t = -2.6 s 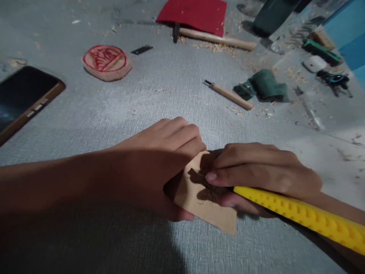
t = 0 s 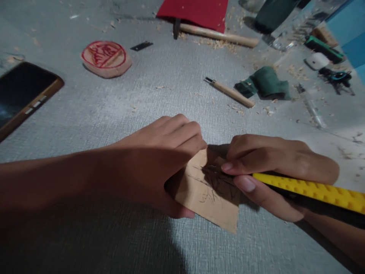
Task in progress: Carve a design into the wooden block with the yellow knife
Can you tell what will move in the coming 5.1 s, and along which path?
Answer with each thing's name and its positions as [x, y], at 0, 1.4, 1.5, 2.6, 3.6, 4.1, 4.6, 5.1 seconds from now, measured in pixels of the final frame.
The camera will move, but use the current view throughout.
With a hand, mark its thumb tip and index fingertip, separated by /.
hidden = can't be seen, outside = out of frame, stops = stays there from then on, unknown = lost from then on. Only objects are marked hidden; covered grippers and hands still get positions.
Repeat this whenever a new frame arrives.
yellow utility knife: [295, 191] [296, 195] [297, 187] [292, 198] [287, 202] [295, 195] [287, 202] [294, 199]
right hand: [228, 172]/[227, 178] [230, 169]/[226, 179] [234, 167]/[230, 179] [231, 173]/[227, 179] [218, 181]/[215, 176] [237, 170]/[233, 179] [215, 180]/[216, 176] [236, 171]/[232, 178]

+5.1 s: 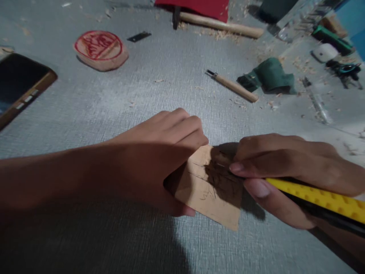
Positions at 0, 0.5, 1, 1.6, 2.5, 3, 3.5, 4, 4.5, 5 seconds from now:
yellow utility knife: [305, 198] [307, 190] [290, 200] [298, 201] [296, 201] [296, 200] [297, 199] [314, 199] hidden hidden
left hand: [190, 208]/[193, 158] [189, 209]/[193, 158] [189, 209]/[190, 160] [190, 206]/[192, 159] [191, 205]/[191, 161] [192, 207]/[194, 159] [188, 207]/[191, 160] [189, 210]/[192, 160] [187, 195]/[199, 157] [192, 195]/[208, 149]
right hand: [240, 168]/[236, 175] [242, 164]/[237, 174] [215, 184]/[214, 171] [225, 174]/[221, 174] [231, 172]/[231, 178] unknown

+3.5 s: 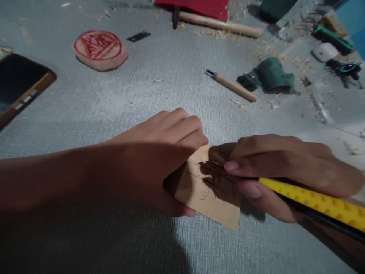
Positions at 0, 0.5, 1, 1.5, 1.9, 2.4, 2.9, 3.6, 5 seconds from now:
wooden block: [206, 186] [207, 187] [211, 188] [209, 184] [214, 178] [218, 164] [235, 135] [213, 118] [198, 133]
yellow utility knife: [299, 199] [317, 199] hidden hidden [346, 179] [308, 141] hidden [306, 128] [253, 143]
left hand: [189, 208]/[192, 160] [189, 210]/[193, 160] [187, 195]/[200, 157] [193, 195]/[209, 149] [202, 209]/[228, 138] [228, 211]/[220, 147] [275, 161]/[247, 108] [240, 123]/[204, 85] [210, 161]/[206, 100]
right hand: [220, 178]/[225, 173] [245, 168]/[236, 165] [302, 190]/[251, 145] [301, 183]/[277, 124] [270, 137]/[257, 137] [341, 104]/[343, 60] unknown

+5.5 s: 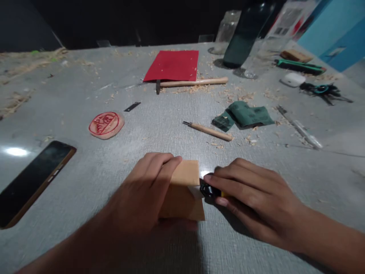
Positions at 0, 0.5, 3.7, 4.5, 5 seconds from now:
wooden block: [180, 190] [179, 190] [165, 186] [176, 193] [177, 193]
yellow utility knife: [225, 193] [223, 192] [237, 182] [222, 192] [223, 198]
left hand: [197, 221]/[182, 159] [195, 222]/[181, 162] outside/[239, 231] [197, 218]/[187, 167] [195, 220]/[185, 166]
right hand: [217, 200]/[205, 184] [214, 195]/[204, 184] [213, 185]/[203, 172] [211, 196]/[202, 184] [214, 203]/[201, 190]

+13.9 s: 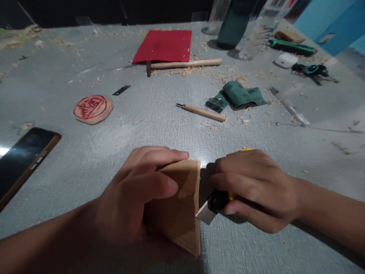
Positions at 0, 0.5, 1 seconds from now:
yellow utility knife: [229, 189] [240, 167] [229, 186]
right hand: [226, 217]/[209, 192] [223, 178]/[216, 162] [229, 212]/[212, 187]

